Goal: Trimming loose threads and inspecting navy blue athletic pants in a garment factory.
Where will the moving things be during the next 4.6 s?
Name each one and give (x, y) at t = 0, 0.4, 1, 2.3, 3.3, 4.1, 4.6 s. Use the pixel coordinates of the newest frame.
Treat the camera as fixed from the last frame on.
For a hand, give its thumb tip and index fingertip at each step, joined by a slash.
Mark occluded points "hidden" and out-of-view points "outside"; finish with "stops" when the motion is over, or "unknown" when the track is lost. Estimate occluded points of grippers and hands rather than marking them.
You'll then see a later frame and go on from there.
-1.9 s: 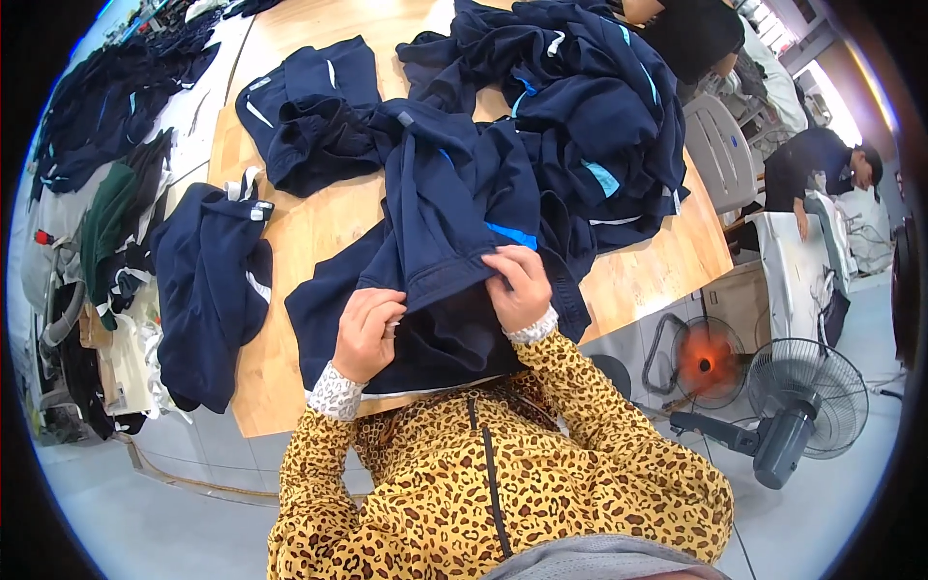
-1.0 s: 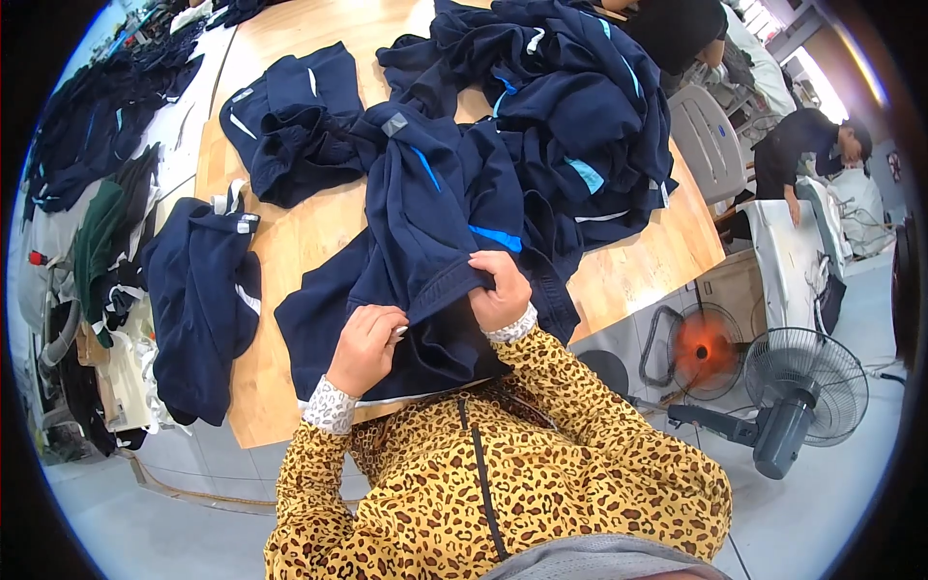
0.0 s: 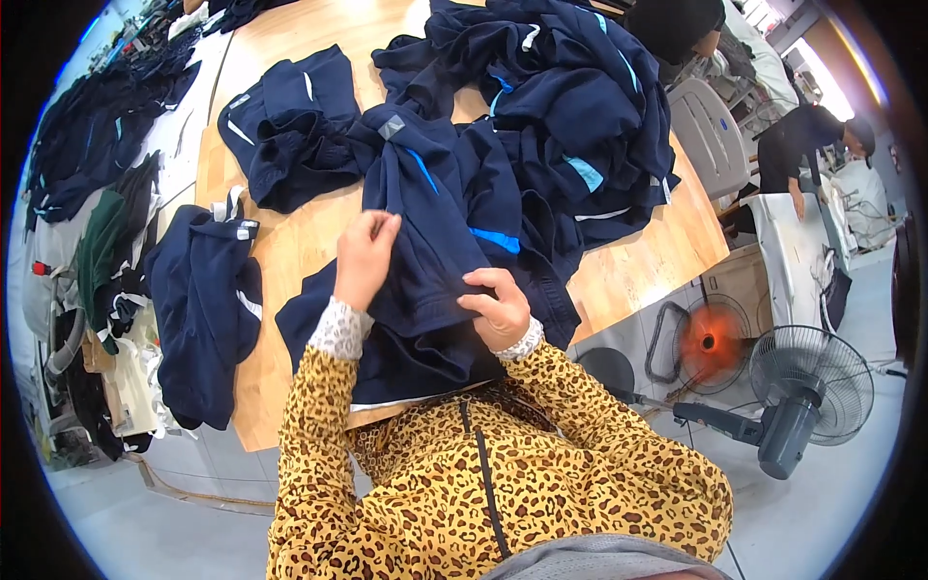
navy pants with white stripes: (293, 130) (293, 130) (279, 125) (424, 234) (430, 216) (420, 219) (422, 220)
metal thread snips: (364, 221) (356, 188) hidden hidden (429, 266) stops
left hand: (400, 222)/(394, 224) (371, 188)/(371, 186) (226, 117)/(221, 115) (337, 360)/(339, 354) (463, 266)/(458, 242) (465, 268)/(457, 247) (460, 269)/(451, 253)
right hand: (477, 308)/(465, 299) (457, 333)/(444, 323) (448, 330)/(438, 319) (535, 329)/(524, 299) (479, 326)/(498, 313) (485, 283)/(486, 282) (490, 281)/(487, 284)

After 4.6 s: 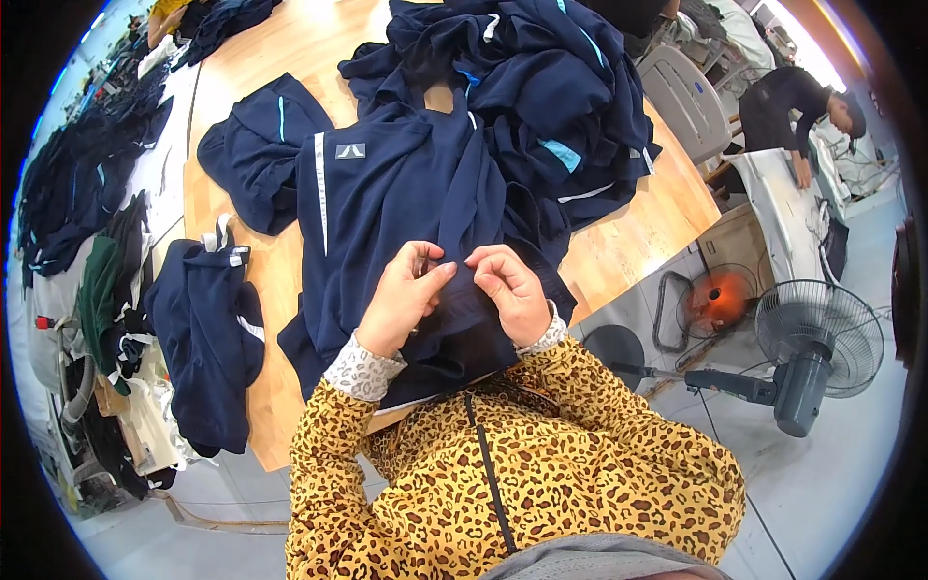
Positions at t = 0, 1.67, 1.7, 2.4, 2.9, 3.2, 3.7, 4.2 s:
navy pants with white stripes: (406, 220) (408, 214) (409, 213) (411, 214) (404, 215) (426, 216) (430, 187) (417, 182)
metal thread snips: (423, 267) (439, 285) (439, 284) (394, 250) (400, 252) (408, 239) (424, 216) (441, 191)
left hand: (451, 264)/(441, 250) (435, 296)/(434, 266) (435, 295)/(431, 263) (416, 270)/(408, 235) (422, 265)/(417, 244) (422, 212)/(419, 201) (450, 192)/(446, 197) (452, 204)/(437, 193)
right hand: (481, 273)/(479, 276) (466, 270)/(459, 269) (467, 274)/(460, 273) (473, 219)/(496, 202) (468, 202)/(465, 182) (468, 206)/(467, 185) (466, 207)/(464, 178) (471, 193)/(466, 194)

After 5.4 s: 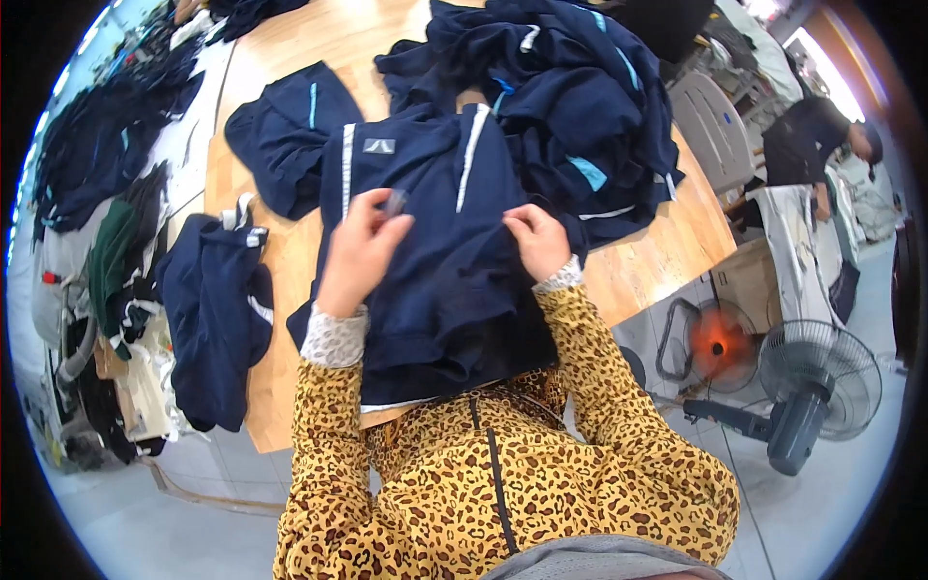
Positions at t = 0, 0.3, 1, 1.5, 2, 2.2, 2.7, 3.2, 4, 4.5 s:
navy pants with white stripes: (428, 225) (409, 238) (409, 236) (438, 215) (443, 223) (444, 223) (444, 226) (445, 222) (449, 208) (450, 203)
metal thread snips: (393, 204) (311, 294) (318, 241) (465, 291) (463, 351) (453, 352) (430, 342) (477, 327) (462, 232) (454, 212)
left hand: (410, 220)/(395, 198) (327, 289)/(322, 290) (351, 248)/(348, 230) (477, 313)/(470, 279) (456, 358)/(463, 337) (451, 357)/(457, 338) (437, 340)/(438, 325) (477, 331)/(469, 322) (469, 245)/(459, 237) (472, 224)/(470, 230)
right hand: (514, 218)/(514, 217) (474, 245)/(480, 242) (445, 274)/(431, 271) (494, 248)/(476, 249) (507, 250)/(491, 234) (515, 262)/(511, 234) (505, 281)/(509, 238) (502, 272)/(510, 230) (493, 240)/(487, 210) (489, 237)/(487, 212)

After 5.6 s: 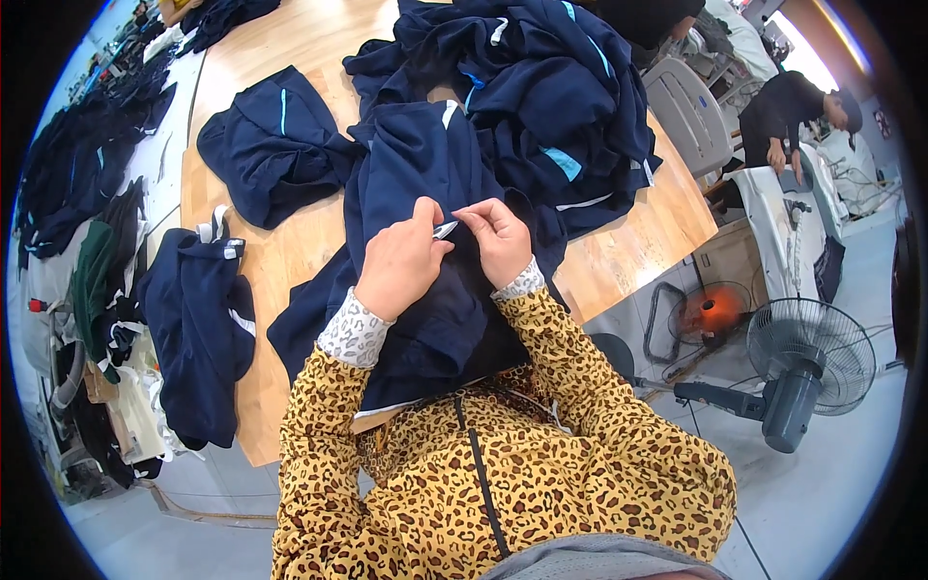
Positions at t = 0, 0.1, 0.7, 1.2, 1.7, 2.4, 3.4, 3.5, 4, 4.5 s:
navy pants with white stripes: (423, 203) (424, 201) (421, 203) (427, 221) (421, 232) (416, 228) (416, 228) (416, 228) hidden hidden
navy pants with turquoise stripes: (273, 148) (273, 148) (273, 148) (273, 148) (273, 148) (273, 148) (343, 147) (321, 157) (395, 214) (397, 232)
metal thread snips: (442, 231) (438, 223) (446, 229) (417, 241) (373, 281) (297, 224) (204, 85) (177, 76) (242, 264) (326, 389)
left hand: (446, 240)/(431, 219) (441, 236)/(424, 215) (452, 241)/(437, 218) (432, 255)/(413, 227) (389, 272)/(382, 265) (308, 221)/(306, 221) (219, 62)/(228, 50) (201, 50)/(209, 38) (327, 337)/(332, 322) (332, 370)/(332, 362)
right hand: (468, 212)/(464, 213) (472, 210)/(466, 211) (475, 211)/(470, 213) (489, 237)/(495, 215) (461, 309)/(459, 269) (443, 351)/(435, 320) (375, 187)/(374, 133) (386, 115)/(367, 83) (540, 263)/(513, 246) (518, 293)/(505, 283)

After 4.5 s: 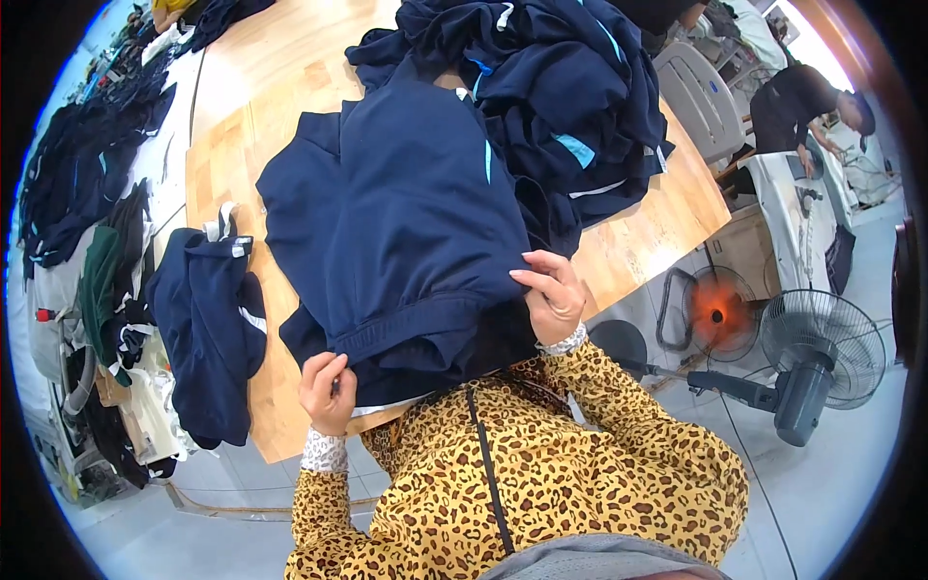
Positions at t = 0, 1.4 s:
navy pants with turquoise stripes: (403, 225) (384, 207)
metal thread snips: (336, 386) (367, 281)
left hand: (342, 366)/(341, 358) (368, 251)/(357, 221)
right hand: (529, 283)/(515, 273) (472, 292)/(455, 268)

